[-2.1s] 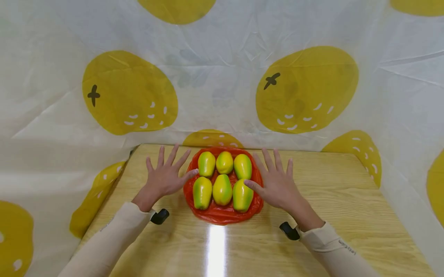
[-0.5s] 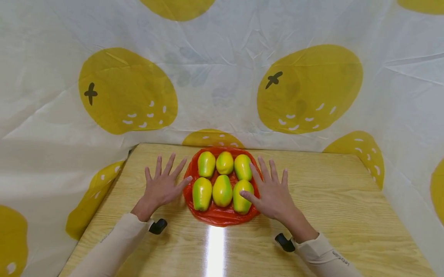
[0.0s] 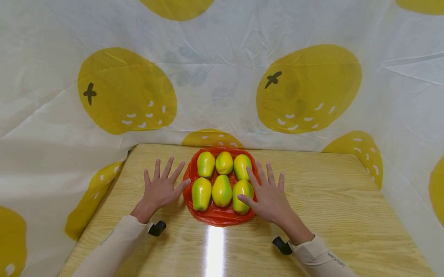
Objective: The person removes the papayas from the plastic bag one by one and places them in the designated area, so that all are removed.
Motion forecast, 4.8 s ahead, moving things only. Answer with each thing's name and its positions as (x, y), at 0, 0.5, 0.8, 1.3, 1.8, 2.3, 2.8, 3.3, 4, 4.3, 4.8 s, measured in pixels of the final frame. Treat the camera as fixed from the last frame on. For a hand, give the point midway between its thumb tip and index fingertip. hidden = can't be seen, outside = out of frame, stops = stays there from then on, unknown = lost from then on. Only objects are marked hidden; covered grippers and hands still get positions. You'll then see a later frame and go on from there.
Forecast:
right hand: (248, 183) (245, 186) (243, 189) (243, 190) (241, 191) (239, 190) (239, 190) (239, 192) (242, 192) (243, 192) (247, 189)

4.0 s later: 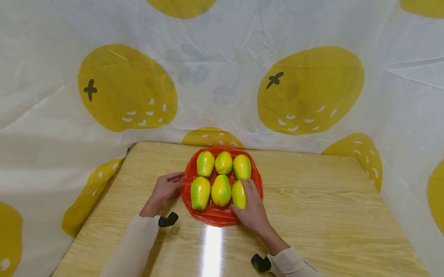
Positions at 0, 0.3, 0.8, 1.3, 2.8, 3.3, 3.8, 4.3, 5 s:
yellow-green papaya: (241, 195) (241, 195) (246, 192) (251, 190) (271, 184) (275, 183) (281, 182) (286, 181) (294, 179)
right hand: (241, 193) (242, 192) (246, 189) (251, 188) (273, 182) (277, 181) (282, 180) (288, 179) (297, 178)

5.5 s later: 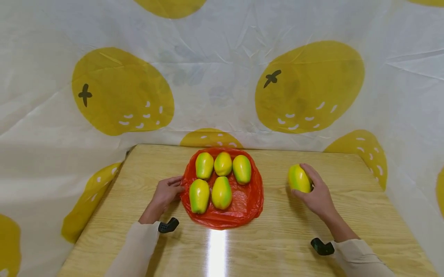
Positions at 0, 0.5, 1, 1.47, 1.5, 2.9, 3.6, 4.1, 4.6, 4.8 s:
yellow-green papaya: (300, 179) (304, 177) (307, 175) (309, 174) (310, 174) (323, 171) (328, 171) (331, 171) stops
right hand: (302, 178) (306, 175) (310, 173) (312, 170) (313, 170) (326, 167) (331, 166) (334, 166) stops

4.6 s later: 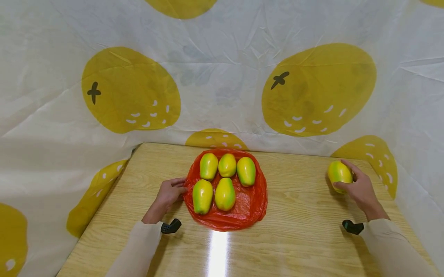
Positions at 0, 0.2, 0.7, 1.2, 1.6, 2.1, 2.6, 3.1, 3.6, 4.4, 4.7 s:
yellow-green papaya: (340, 176) (340, 176) (342, 177) (343, 178) (344, 178) (345, 179) (348, 180) stops
right hand: (343, 171) (344, 171) (344, 172) (346, 172) (347, 172) (347, 172) (349, 170) (353, 169) (349, 163) (323, 171) (313, 175)

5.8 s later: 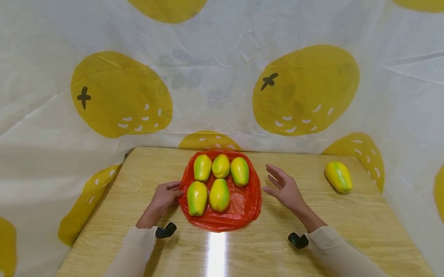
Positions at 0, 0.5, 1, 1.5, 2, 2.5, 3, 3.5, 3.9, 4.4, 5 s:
yellow-green papaya: (219, 195) (219, 195) (219, 195) (219, 195) (219, 195) (220, 195) (222, 194) (226, 192) (230, 191) (236, 189) (248, 188)
right hand: (270, 177) (253, 173) (244, 176) (227, 187) (220, 190) (218, 192) (221, 192) (225, 191) unknown

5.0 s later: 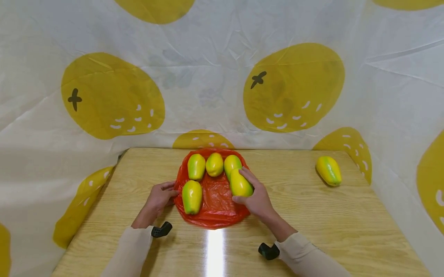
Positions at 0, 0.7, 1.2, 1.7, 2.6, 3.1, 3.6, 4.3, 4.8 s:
yellow-green papaya: (241, 185) (251, 183) (256, 183) (261, 183) (270, 183) (273, 183) (278, 182) (285, 179) (291, 178)
right hand: (240, 184) (250, 183) (256, 182) (260, 182) (270, 182) (273, 183) (278, 181) (286, 178) (292, 176)

